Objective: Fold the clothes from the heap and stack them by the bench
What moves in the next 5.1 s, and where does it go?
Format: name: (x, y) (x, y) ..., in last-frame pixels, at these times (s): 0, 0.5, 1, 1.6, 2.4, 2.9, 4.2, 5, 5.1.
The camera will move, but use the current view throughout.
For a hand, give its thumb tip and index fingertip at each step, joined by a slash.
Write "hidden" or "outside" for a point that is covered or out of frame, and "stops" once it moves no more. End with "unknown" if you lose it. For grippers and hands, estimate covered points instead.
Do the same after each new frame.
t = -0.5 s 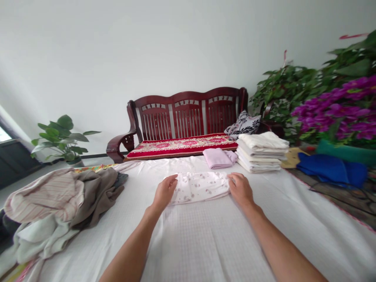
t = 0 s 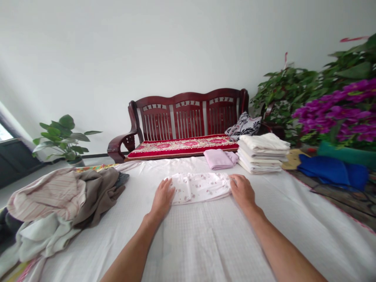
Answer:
white floral-print pants: (199, 188) (196, 187) (179, 191) (178, 186) (190, 187) (190, 187) (193, 176) (191, 187) (192, 186)
left hand: (173, 188)/(172, 180) (173, 184)/(170, 187) (155, 186)/(153, 187) (157, 188)/(157, 185) (182, 175)/(180, 171) (180, 185)/(173, 179) (186, 170)/(185, 164) (181, 184)/(181, 179) (181, 184)/(181, 178)
right hand: (233, 180)/(229, 176) (228, 181)/(231, 173) (217, 183)/(214, 178) (174, 204)/(171, 193) (201, 175)/(190, 179) unknown

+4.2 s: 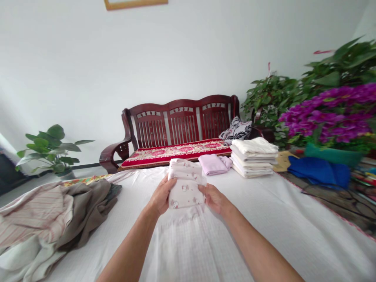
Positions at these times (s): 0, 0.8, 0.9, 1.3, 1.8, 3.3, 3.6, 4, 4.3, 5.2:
white floral-print pants: (186, 185) (186, 196) (186, 195) (183, 188) (185, 191) (213, 161) stops
pink striped pants: (34, 215) (34, 215) (34, 215) (34, 215) (34, 215) (34, 215) (34, 215) (34, 215) (34, 215) (25, 215)
left hand: (179, 179)/(179, 173) (175, 194)/(176, 187) (175, 193)/(175, 187) (174, 193)/(173, 186) (175, 193)/(175, 189) (176, 195)/(173, 190) (175, 196)/(173, 191) (179, 196)/(176, 192) (178, 196)/(178, 194) (40, 210)/outside
right hand: (198, 186)/(194, 181) (197, 194)/(195, 185) unknown

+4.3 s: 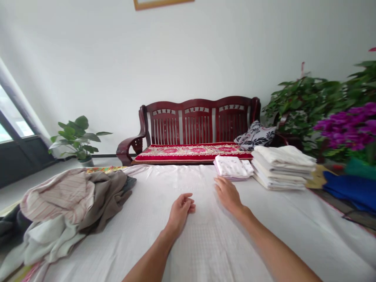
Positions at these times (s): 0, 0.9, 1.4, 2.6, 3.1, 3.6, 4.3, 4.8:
pink striped pants: (59, 196) (59, 196) (60, 187) (156, 210) (202, 220) (211, 218) (215, 213) (214, 209)
left hand: (194, 199)/(192, 196) (67, 192)/(29, 194) (82, 180)/(76, 178) (179, 213)/(179, 203) (173, 213)/(178, 208) (141, 215)/(149, 211) (142, 231)/(150, 221) (143, 180)/(142, 174)
right hand: (217, 183)/(214, 178) (211, 206)/(207, 199) (211, 206)/(206, 200) (194, 205)/(192, 210) (233, 192)/(227, 190) (236, 191)/(225, 198) (250, 191)/(240, 191) (252, 194)/(243, 190)

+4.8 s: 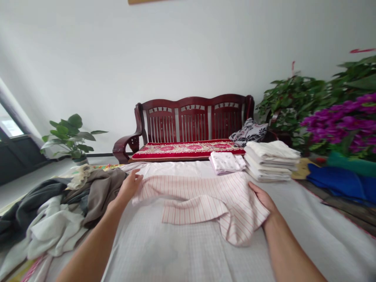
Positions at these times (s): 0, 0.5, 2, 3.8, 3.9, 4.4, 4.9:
pink striped pants: (209, 200) (210, 201) (198, 204) (201, 196) (202, 197) (199, 196) (198, 195)
left hand: (141, 176)/(140, 171) (172, 203)/(172, 203) (136, 183)/(134, 185) (140, 199)/(139, 190) (138, 200)/(140, 189) (137, 201)/(143, 195) (131, 195)/(134, 192)
right hand: (243, 186)/(235, 183) (242, 186)/(233, 183) (255, 186)/(255, 183) (259, 181)/(259, 176) (261, 184)/(260, 179) (259, 200)/(250, 194) (260, 190)/(256, 187)

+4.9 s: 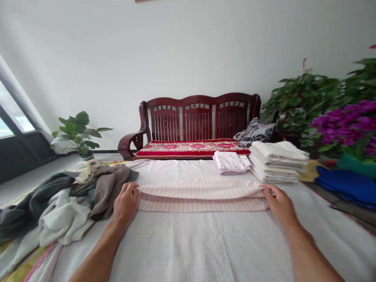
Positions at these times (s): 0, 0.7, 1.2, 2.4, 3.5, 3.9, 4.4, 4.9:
pink striped pants: (201, 193) (202, 196) (201, 197) (202, 195) (198, 196) (201, 195) (212, 195) (212, 195)
left hand: (135, 190)/(139, 188) (130, 202)/(136, 203) (143, 192)/(138, 193) (166, 200)/(168, 189) (142, 192)/(136, 188) (152, 185)/(149, 186) (184, 186)/(182, 186) (171, 185)/(169, 190)
right hand: (265, 191)/(261, 188) (273, 195)/(266, 195) (259, 191)/(260, 192) (239, 193)/(240, 184) (243, 191)/(241, 186) (243, 191)/(241, 186) (243, 191)/(240, 186) (259, 188)/(263, 187)

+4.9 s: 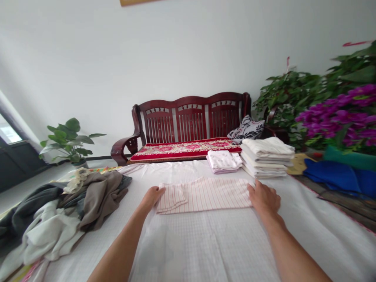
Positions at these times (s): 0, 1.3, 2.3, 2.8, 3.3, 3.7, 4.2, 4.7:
pink striped pants: (206, 195) (191, 195) (189, 195) (190, 195) (190, 194) (201, 194) (199, 194) (182, 194)
left hand: (165, 188)/(163, 193) (155, 196)/(155, 197) (164, 203)/(166, 194) (144, 192)/(140, 186) (151, 188)/(151, 189) (181, 180)/(177, 176) (180, 187)/(176, 193) (157, 192)/(153, 186)
right hand: (251, 185)/(255, 183) (233, 187)/(230, 181) (233, 186)/(230, 181) (234, 186)/(230, 181) (235, 186)/(230, 182) (235, 185)/(231, 181) (230, 188)/(230, 177) (221, 190)/(218, 182)

